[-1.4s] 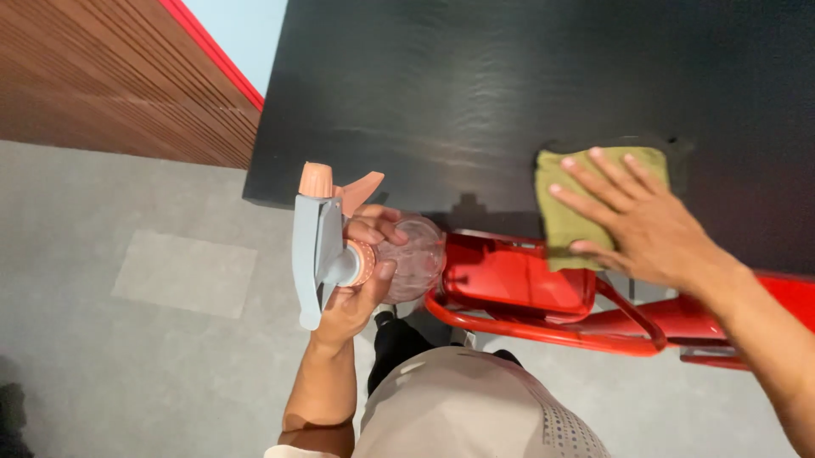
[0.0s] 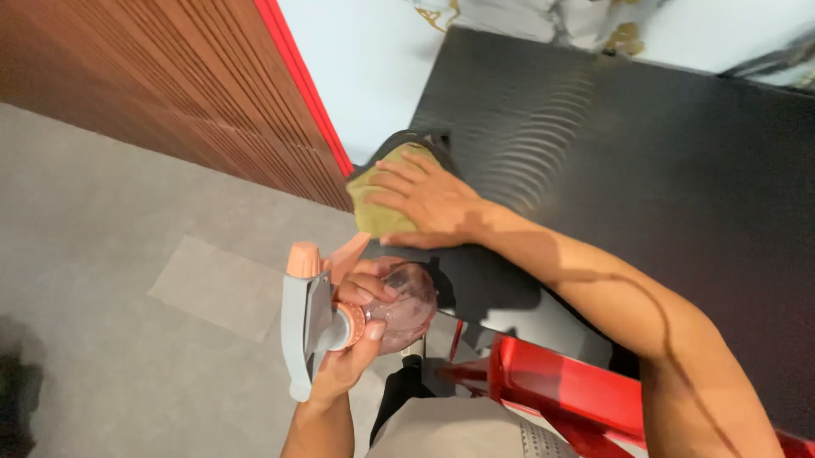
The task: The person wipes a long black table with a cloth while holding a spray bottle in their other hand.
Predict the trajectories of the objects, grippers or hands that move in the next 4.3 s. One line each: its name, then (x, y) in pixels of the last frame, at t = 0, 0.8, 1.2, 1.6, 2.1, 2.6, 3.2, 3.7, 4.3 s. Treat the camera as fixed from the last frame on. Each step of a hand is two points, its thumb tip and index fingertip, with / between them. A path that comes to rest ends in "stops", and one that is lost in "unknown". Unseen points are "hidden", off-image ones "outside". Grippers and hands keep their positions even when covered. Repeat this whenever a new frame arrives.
olive green cloth with dark edge: (397, 188) (812, 147) (591, 88) (459, 78) (568, 95) (773, 132) (445, 130) (521, 162) (711, 228)
clear pink spray bottle with grey head: (359, 318) (402, 307) (346, 316) (332, 316) (388, 315) (426, 319) (370, 338) (423, 329) (468, 330)
left hand: (382, 321)/(362, 272) (421, 314)/(408, 270) (368, 322)/(352, 295) (353, 320)/(337, 289) (412, 323)/(397, 291) (449, 330)/(438, 301) (393, 340)/(380, 313) (444, 335)/(433, 306) (490, 339)/(475, 308)
right hand: (387, 242)/(370, 198) (764, 151)/outside (537, 112)/(562, 64) (415, 112)/(423, 63) (525, 126)/(532, 81) (699, 151)/(730, 104) (408, 168)/(403, 116) (486, 211)/(480, 150) (661, 290)/(655, 215)

